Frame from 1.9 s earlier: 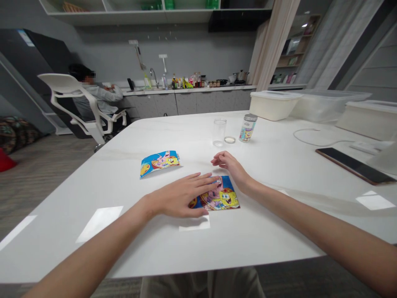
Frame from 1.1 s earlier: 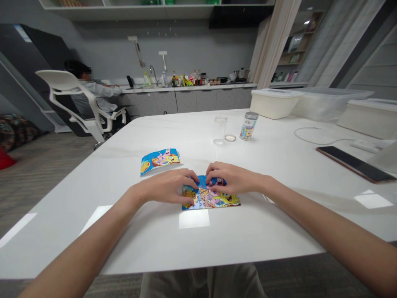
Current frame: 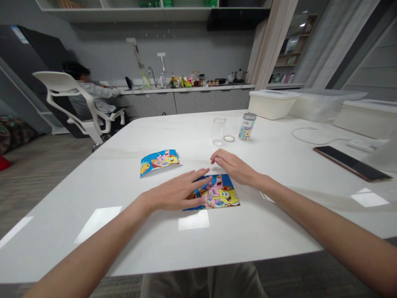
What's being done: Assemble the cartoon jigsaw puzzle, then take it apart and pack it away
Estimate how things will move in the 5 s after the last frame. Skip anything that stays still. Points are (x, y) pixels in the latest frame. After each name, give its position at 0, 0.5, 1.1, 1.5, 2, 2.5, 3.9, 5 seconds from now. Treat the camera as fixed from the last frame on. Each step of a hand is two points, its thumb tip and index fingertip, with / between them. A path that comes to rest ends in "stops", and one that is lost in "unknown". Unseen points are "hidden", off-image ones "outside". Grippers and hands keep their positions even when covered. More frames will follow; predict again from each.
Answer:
cartoon picture sheet: (159, 161) (159, 161) (172, 160) (173, 150) (194, 158) (198, 160) (205, 144) (202, 149)
left hand: (205, 204)/(215, 180) (202, 192)/(204, 179) (172, 162)/(162, 157) (167, 150)/(168, 144) (187, 166)/(188, 169) (189, 167)/(182, 151) (190, 158)/(188, 161) (189, 158)/(188, 169)
right hand: (215, 159)/(212, 166) (218, 155)/(217, 164) (213, 160)/(212, 167) (212, 163)/(207, 153) (202, 172)/(210, 138) (203, 163)/(205, 152) (215, 156)/(212, 154) (212, 158)/(215, 161)

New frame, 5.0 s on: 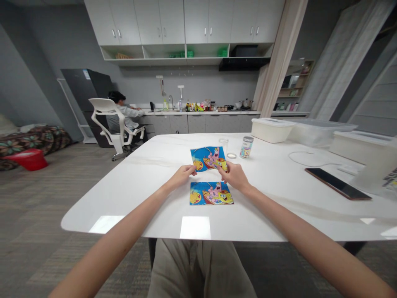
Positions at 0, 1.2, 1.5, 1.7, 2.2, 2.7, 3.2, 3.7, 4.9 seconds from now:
cartoon jigsaw puzzle: (211, 193) (211, 193) (211, 194) (211, 194) (203, 192) (178, 178) stops
cartoon picture sheet: (208, 159) (191, 155) (187, 154) (181, 152) (173, 149) (163, 144) (181, 144) (210, 174) (208, 173)
left hand: (199, 166)/(197, 175) (198, 163)/(195, 165) (189, 157)/(187, 158) (186, 154)/(187, 157) (184, 151)/(185, 155) (170, 148)/(172, 147) (177, 154)/(180, 155) (203, 168)/(201, 170) (204, 178)/(203, 169)
right hand: (216, 167)/(218, 170) (222, 169)/(220, 164) (214, 193)/(208, 193) (211, 198)/(201, 190) (198, 202)/(189, 189) (171, 186)/(166, 175) (195, 169)/(191, 162) (216, 164)/(212, 163) (219, 168)/(216, 162)

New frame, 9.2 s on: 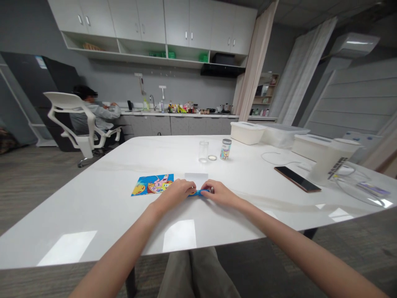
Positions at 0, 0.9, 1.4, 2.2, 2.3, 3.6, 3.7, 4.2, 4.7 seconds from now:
cartoon picture sheet: (197, 185) (196, 184) (196, 184) (196, 185) (196, 185) (197, 188) (197, 187) (197, 185) (193, 170)
left hand: (193, 189)/(194, 194) (194, 190)/(195, 193) (192, 192)/(194, 192) (189, 190)/(193, 189) (190, 190)/(192, 189) (190, 190)/(188, 191) (190, 190)/(190, 189) (189, 190)/(190, 187) (188, 179)/(188, 178)
right hand: (202, 193)/(202, 193) (202, 189)/(203, 192) (203, 191)/(202, 190) (203, 188)/(204, 190) (203, 188)/(203, 190) (204, 190)/(204, 188) (204, 190)/(203, 188) (203, 186)/(200, 183) (197, 169)/(193, 171)

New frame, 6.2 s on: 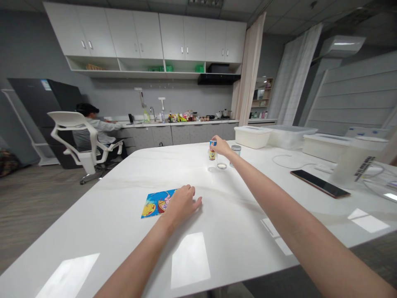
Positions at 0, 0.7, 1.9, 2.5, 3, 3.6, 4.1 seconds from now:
cartoon jigsaw puzzle: (161, 203) (161, 203) (163, 202) (170, 200) (180, 202) stops
cartoon picture sheet: (213, 150) (212, 161) (217, 169) (216, 166) (220, 167) (235, 174) (235, 174)
clear plastic jar: (212, 161) (212, 161) (217, 167) (216, 166) (220, 166) (233, 173) (233, 173)
left hand: (199, 198)/(195, 199) (199, 199)/(194, 200) (156, 185)/(157, 184) (183, 197)/(183, 187) (196, 200)/(196, 189) (188, 190)/(191, 183) (180, 207)/(172, 198)
right hand: (212, 147)/(212, 140) (213, 150)/(213, 152) (214, 163)/(215, 156) (221, 159)/(224, 155) (213, 172)/(216, 161) (225, 158)/(224, 154) (202, 187)/(196, 184)

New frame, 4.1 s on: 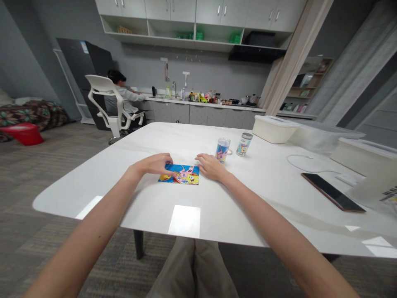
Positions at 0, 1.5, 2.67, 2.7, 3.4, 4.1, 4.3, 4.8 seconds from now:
left hand: (176, 176)/(172, 167) (169, 173)/(165, 166) (178, 180)/(181, 168) stops
right hand: (200, 165)/(196, 161) (227, 136)/(221, 139) (197, 185)/(194, 164) (197, 185)/(194, 164) (197, 186)/(192, 159) (196, 186)/(192, 159) (196, 186)/(191, 161) (199, 170)/(195, 171)

